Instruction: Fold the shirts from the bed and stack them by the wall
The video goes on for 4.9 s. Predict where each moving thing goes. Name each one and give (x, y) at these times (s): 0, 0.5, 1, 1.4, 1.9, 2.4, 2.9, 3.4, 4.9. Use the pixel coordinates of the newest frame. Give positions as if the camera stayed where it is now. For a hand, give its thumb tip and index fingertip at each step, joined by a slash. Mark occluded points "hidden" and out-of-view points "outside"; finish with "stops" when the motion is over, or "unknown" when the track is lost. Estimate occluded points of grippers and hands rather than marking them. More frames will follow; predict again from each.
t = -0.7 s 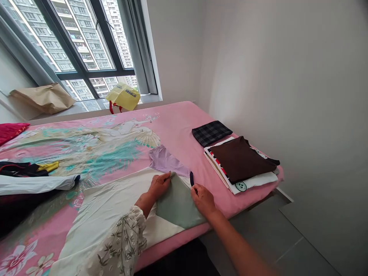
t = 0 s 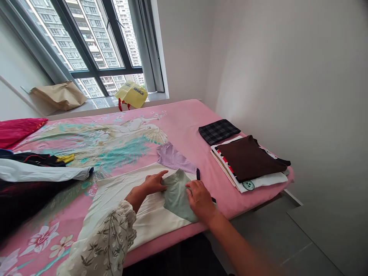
cream T-shirt with green and lilac sleeves: (147, 202) (140, 206) (140, 205) (140, 205) (140, 205) (140, 207) (143, 211) (137, 213) (140, 210)
left hand: (164, 187)/(168, 172) (164, 190)/(156, 193) (163, 189)/(163, 188) (168, 195)/(174, 189) (169, 199)/(169, 185) (171, 201)/(167, 186) (129, 240)/(134, 221) (115, 251)/(116, 232) (128, 252)/(119, 230)
right hand: (190, 191)/(186, 188) (186, 197)/(182, 187) (186, 176)/(186, 177) (180, 181)/(176, 179) (175, 192)/(175, 179) (180, 211)/(180, 195) (170, 233)/(167, 215) (159, 245)/(158, 227) (208, 203)/(209, 201)

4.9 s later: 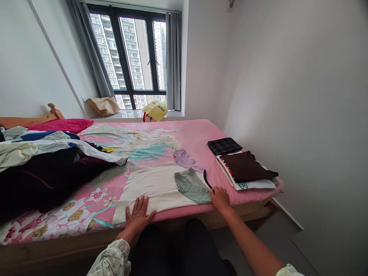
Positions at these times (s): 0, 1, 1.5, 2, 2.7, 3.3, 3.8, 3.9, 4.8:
left hand: (153, 210)/(147, 197) (154, 211)/(148, 198) (138, 211)/(133, 200) unknown
right hand: (212, 189)/(212, 191) (204, 186)/(204, 182) (191, 194)/(193, 185) (191, 193)/(193, 184) unknown

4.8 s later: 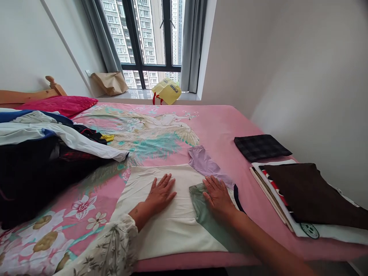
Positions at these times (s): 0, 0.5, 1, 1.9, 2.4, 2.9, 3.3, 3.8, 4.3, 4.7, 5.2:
cream T-shirt with green and lilac sleeves: (177, 205) (177, 205) (171, 205) (173, 225) (173, 225) (177, 221) (173, 227) (175, 224) (176, 224) (174, 225) (176, 223)
left hand: (175, 192)/(176, 180) (147, 169)/(147, 162) (137, 172)/(142, 169) (115, 213)/(122, 212) (117, 223)/(125, 212) (158, 232)/(161, 212) (209, 234)/(209, 212) (200, 223)/(200, 203) (199, 219)/(210, 213) (193, 230)/(201, 225) (196, 245)/(206, 234)
right hand: (204, 192)/(202, 181) (200, 160)/(201, 153) (202, 154)/(203, 152) (228, 208)/(229, 204) (233, 235)/(232, 229) (233, 244)/(226, 240) (238, 234)/(232, 231) (238, 243)/(229, 241) (243, 245)/(231, 245) (243, 254)/(232, 249) (245, 253)/(233, 244)

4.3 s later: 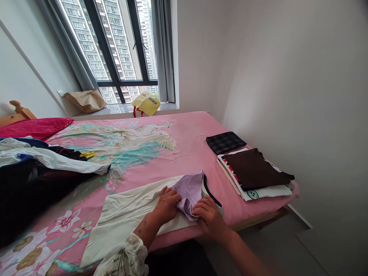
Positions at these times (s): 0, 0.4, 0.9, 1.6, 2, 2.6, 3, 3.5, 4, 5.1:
left hand: (173, 206)/(182, 200) (168, 215)/(174, 209) (170, 225)/(178, 215) (173, 199)/(173, 199) (174, 209)/(172, 197) (171, 211)/(169, 195) (171, 221)/(174, 207) (146, 207)/(151, 200) (144, 205)/(150, 202) (123, 215)/(119, 204)
right hand: (202, 214)/(193, 216) (206, 223)/(197, 221) (207, 222)/(198, 218) (196, 196)/(191, 193) (190, 196)/(184, 188) (185, 191)/(179, 188) (182, 194)/(178, 189) (163, 225)/(165, 210) (183, 191)/(181, 191) (188, 199)/(185, 190)

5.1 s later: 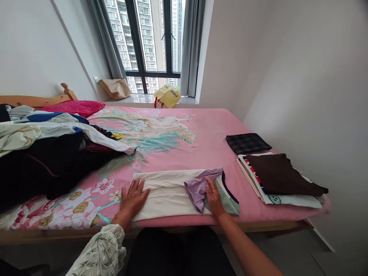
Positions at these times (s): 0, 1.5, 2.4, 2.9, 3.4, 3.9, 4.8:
cream T-shirt with green and lilac sleeves: (179, 193) (179, 194) (172, 191) (173, 190) (176, 189) stops
left hand: (147, 189)/(144, 180) (190, 171)/(188, 170) (193, 177)/(188, 171) (196, 181)/(197, 178) (189, 183)/(190, 190) (190, 178)/(187, 175) (192, 202)/(198, 198)
right hand: (207, 188)/(205, 179) (216, 176)/(213, 173) (211, 171)/(210, 168) (210, 169)/(212, 170) (203, 206)/(200, 205) (210, 207)/(203, 201) (224, 204)/(216, 195)

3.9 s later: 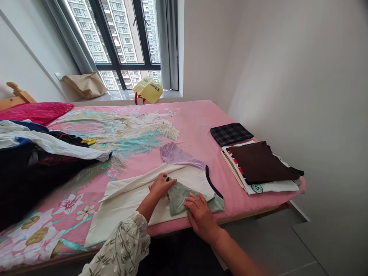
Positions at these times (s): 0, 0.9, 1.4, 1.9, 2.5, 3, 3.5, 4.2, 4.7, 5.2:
cream T-shirt with green and lilac sleeves: (155, 197) (155, 197) (154, 197) (154, 198) (153, 197) (154, 199) (149, 198) (148, 203) (154, 203) (152, 205)
left hand: (171, 181)/(168, 178) (173, 208)/(180, 202) (174, 204)/(177, 203) (171, 219)/(175, 213) (181, 206)/(178, 185) (181, 210)/(176, 183) (178, 211)/(174, 184) (180, 211)/(175, 190) (117, 214)/(123, 208) (112, 204)/(121, 203)
right hand: (192, 212)/(183, 206) (207, 205)/(198, 195) (205, 201)/(200, 196) (212, 207)/(204, 197) (188, 207)/(186, 193) (176, 159)/(176, 154) (171, 151)/(171, 149) (188, 199)/(189, 197) unknown

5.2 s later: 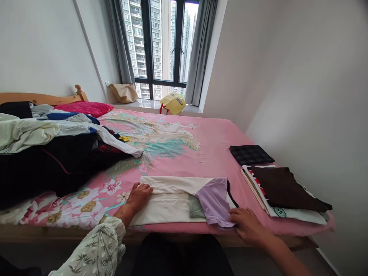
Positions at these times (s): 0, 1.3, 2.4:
left hand: (148, 192)/(153, 193) (144, 176)/(141, 184) (147, 182)/(142, 179)
right hand: (240, 225)/(230, 220) (205, 182)/(201, 178) (207, 203)/(208, 194)

